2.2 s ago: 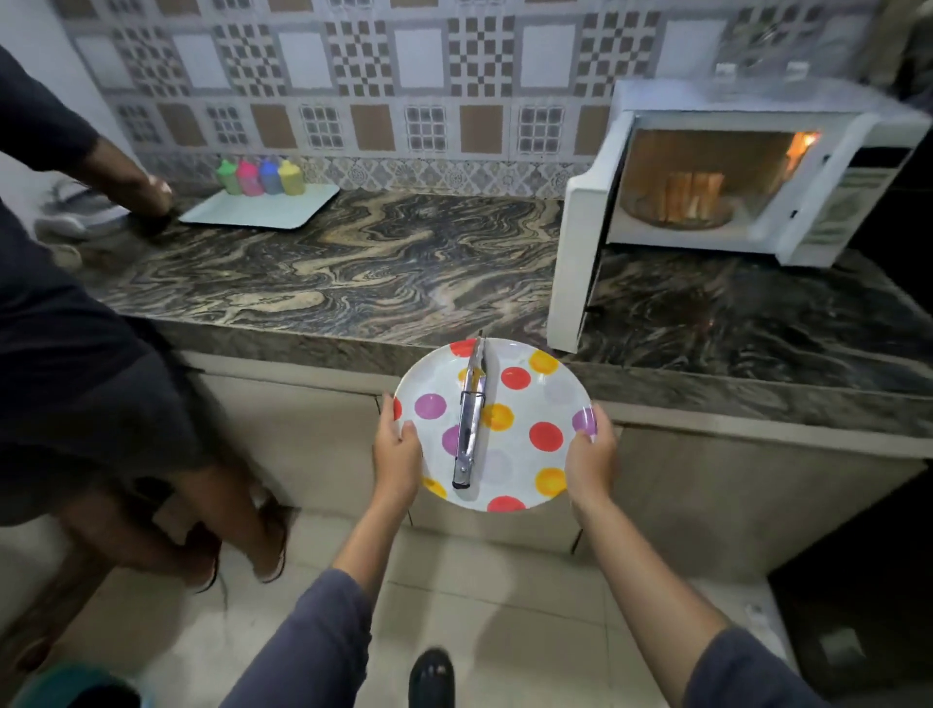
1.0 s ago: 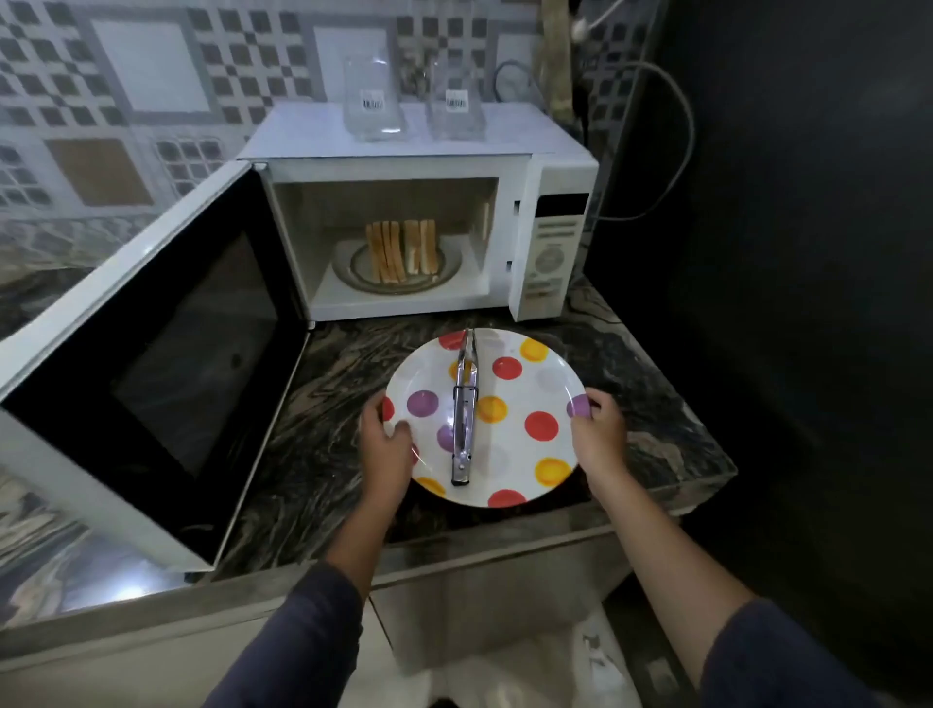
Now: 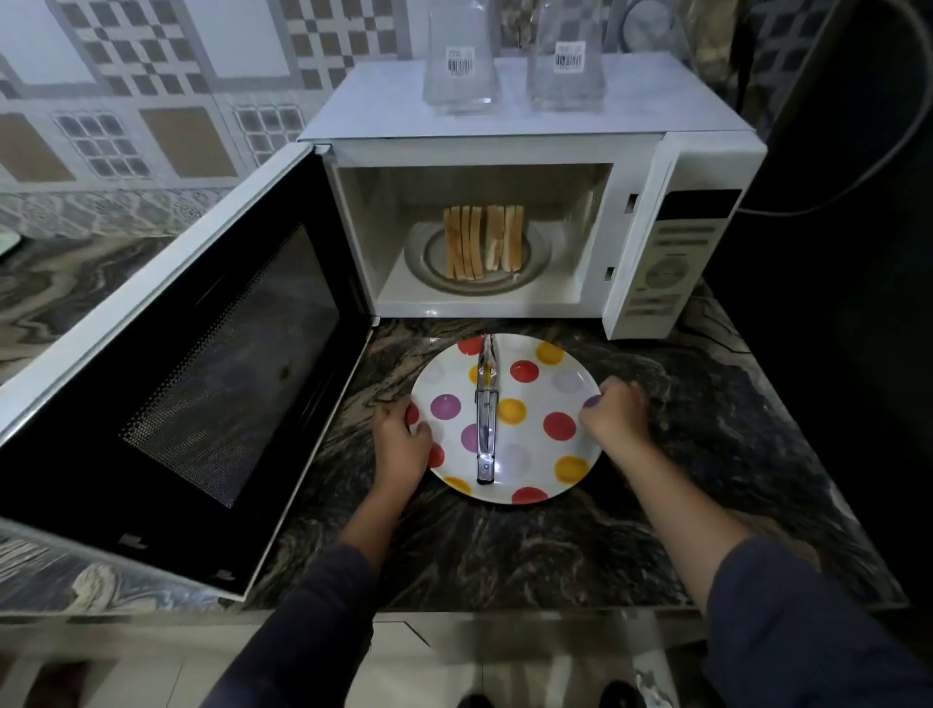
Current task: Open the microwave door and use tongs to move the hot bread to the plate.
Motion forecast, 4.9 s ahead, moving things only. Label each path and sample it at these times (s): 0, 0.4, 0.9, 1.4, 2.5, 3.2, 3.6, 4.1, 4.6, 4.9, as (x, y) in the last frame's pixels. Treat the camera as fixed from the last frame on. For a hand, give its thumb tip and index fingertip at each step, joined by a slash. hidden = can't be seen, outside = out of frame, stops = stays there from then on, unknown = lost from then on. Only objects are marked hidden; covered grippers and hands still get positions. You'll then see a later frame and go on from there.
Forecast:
metal tongs: (487, 410) (479, 410) (501, 376) (509, 398) (549, 322) (506, 275) (492, 265) (489, 255) (503, 270) (543, 370)
stack of bread slices: (504, 238) (504, 238) (504, 238) (504, 238) (504, 238) (504, 238) (504, 238) (507, 236) (525, 235) (560, 312)
left hand: (420, 428)/(417, 403) (422, 424)/(409, 399) (415, 371)/(410, 360) (459, 330)/(471, 336) (381, 372)/(386, 361) (389, 399)/(383, 373) stops
right hand: (589, 408)/(598, 398) (465, 384)/(499, 371) (497, 378)/(500, 386) (517, 405)/(504, 394) (554, 350)/(555, 355) (515, 303)/(532, 307) (513, 289)/(527, 285) (511, 284)/(524, 280) (525, 292)/(539, 293) (559, 391)/(579, 381)

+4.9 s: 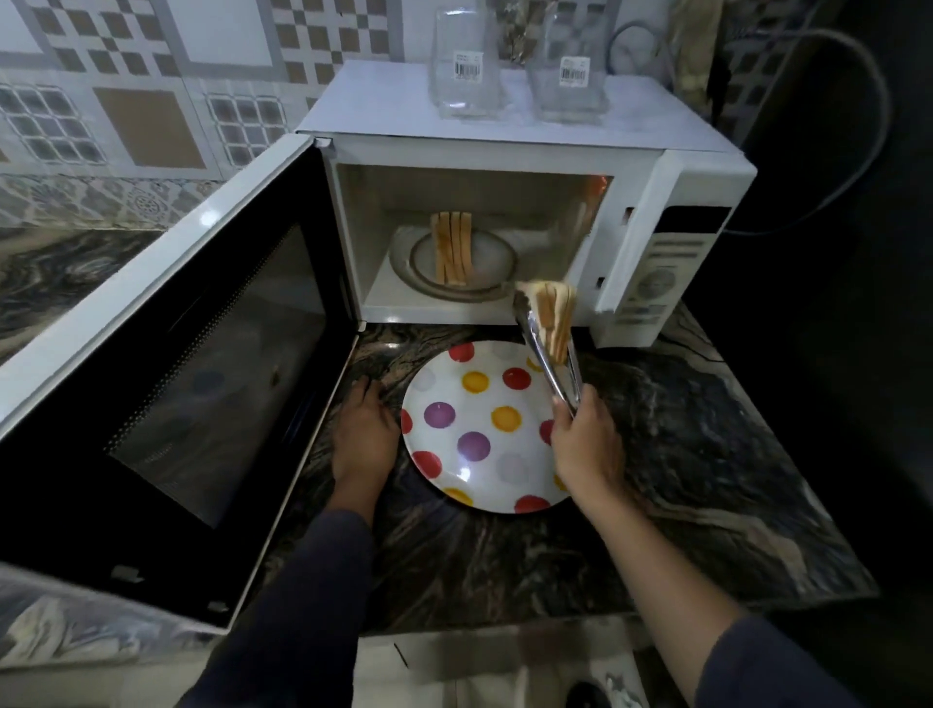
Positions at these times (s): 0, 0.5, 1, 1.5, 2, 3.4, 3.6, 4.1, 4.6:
metal tongs: (558, 374) (584, 454) (592, 421) (488, 304) (458, 273) (520, 444) (532, 455) (542, 462) (564, 547)
stack of bread slices: (550, 318) (567, 393) stops
stack of bread slices: (452, 247) (452, 247) (452, 247) (452, 247) (452, 242) (503, 385) (513, 399) (530, 397) (525, 392)
left hand: (380, 406)/(372, 381) (380, 406)/(369, 378) (381, 407)/(369, 378) (386, 405)/(370, 377) (388, 402)/(369, 371) (389, 474)/(371, 438) (392, 488)/(372, 449) (393, 493)/(375, 452) (433, 522)/(432, 505)
right hand: (559, 396)/(575, 385) (587, 478)/(611, 463) (581, 455)/(627, 423) (480, 316)/(511, 309) (462, 288)/(467, 290) (521, 460)/(543, 444) (528, 476)/(550, 463) (537, 482)/(563, 473) (562, 610)/(596, 569)

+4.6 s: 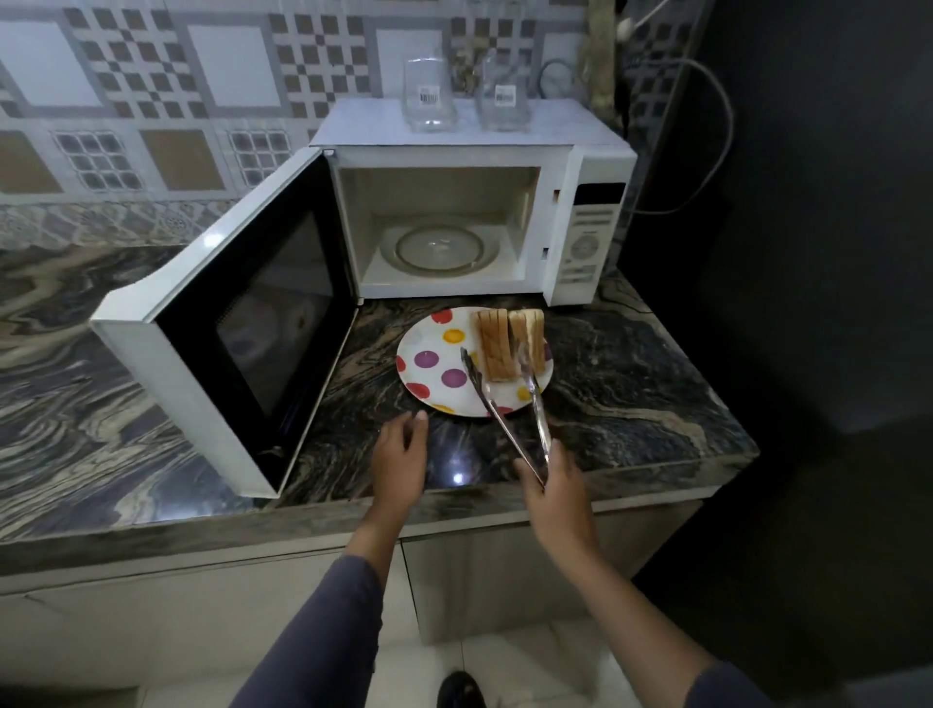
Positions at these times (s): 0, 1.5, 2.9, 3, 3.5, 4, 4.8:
metal tongs: (519, 423) (506, 396) (444, 352) (451, 358) (451, 351) (467, 358) (467, 358)
left hand: (423, 413)/(423, 412) (474, 370)/(484, 360) (396, 326)/(409, 328) (404, 343)/(409, 336) (410, 374)/(396, 339) (408, 365)/(386, 347) (409, 372)/(400, 359)
right hand: (518, 461)/(545, 442) (543, 427)/(561, 415) (439, 358)/(443, 376) (441, 364)/(454, 378) (448, 359)/(461, 366) (480, 325)/(484, 337) (546, 340)/(540, 343)

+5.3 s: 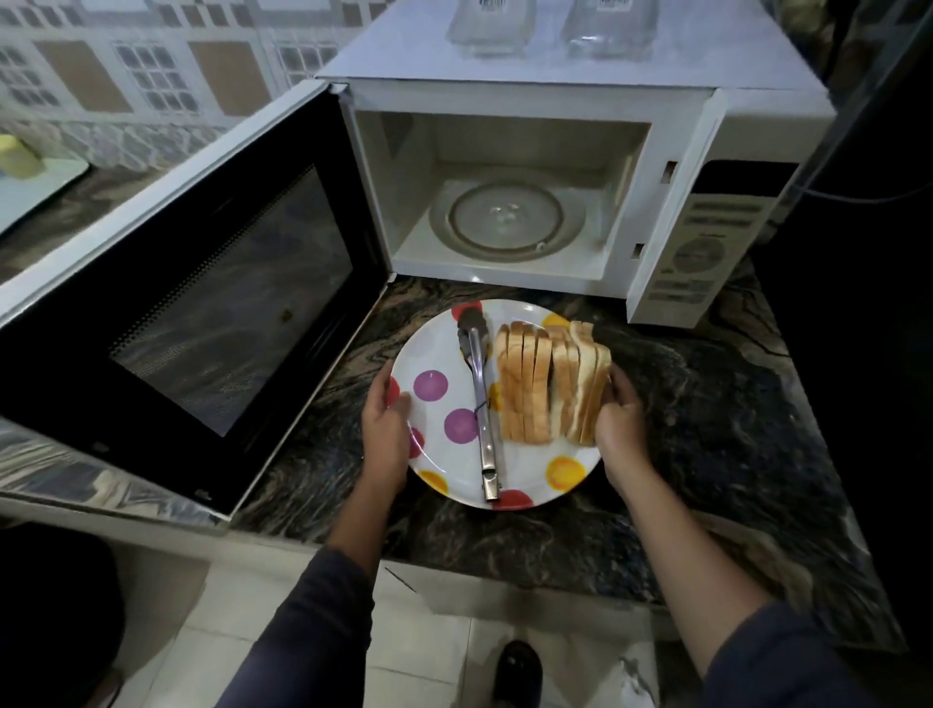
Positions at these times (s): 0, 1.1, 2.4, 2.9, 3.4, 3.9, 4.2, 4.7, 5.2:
polka dot plate: (497, 404) outside (104, 364) (168, 340) (190, 340) (191, 329) stops
microwave door: (219, 299) (219, 299) (219, 299) (219, 299) (219, 299) (219, 299) (219, 299) (228, 336) (379, 299)
left hand: (405, 401)/(398, 365) outside outside/(8, 331) (79, 314)/(94, 294) (110, 311)/(132, 296) (95, 304)/(108, 277) (75, 216)/(97, 198) (108, 209)/(170, 196) (337, 221)/(382, 196)
right hand: (604, 379)/(595, 356) outside (182, 332)/(191, 314) (233, 329)/(240, 324) (247, 338)/(258, 333) (191, 332)/(214, 316) outside outside (348, 378)/(393, 330)

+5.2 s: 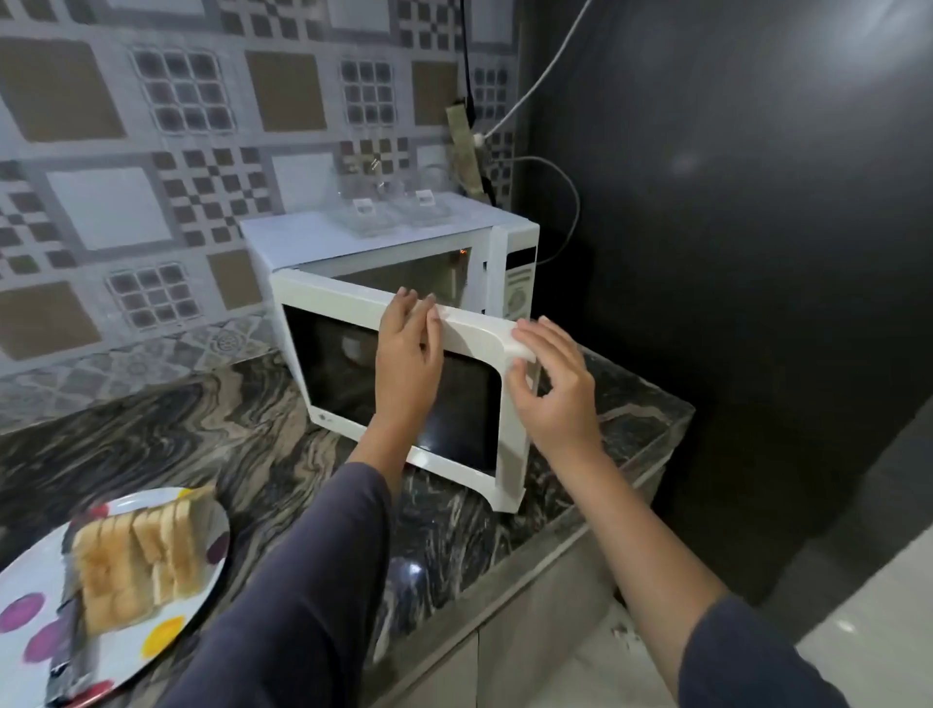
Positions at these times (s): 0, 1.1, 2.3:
microwave door: (401, 387) (369, 344) (367, 344)
left hand: (430, 314)/(431, 299) (442, 267)/(428, 246) (496, 294)/(511, 313)
right hand: (519, 358)/(515, 334) (506, 250)/(496, 237) (502, 251)/(494, 231)

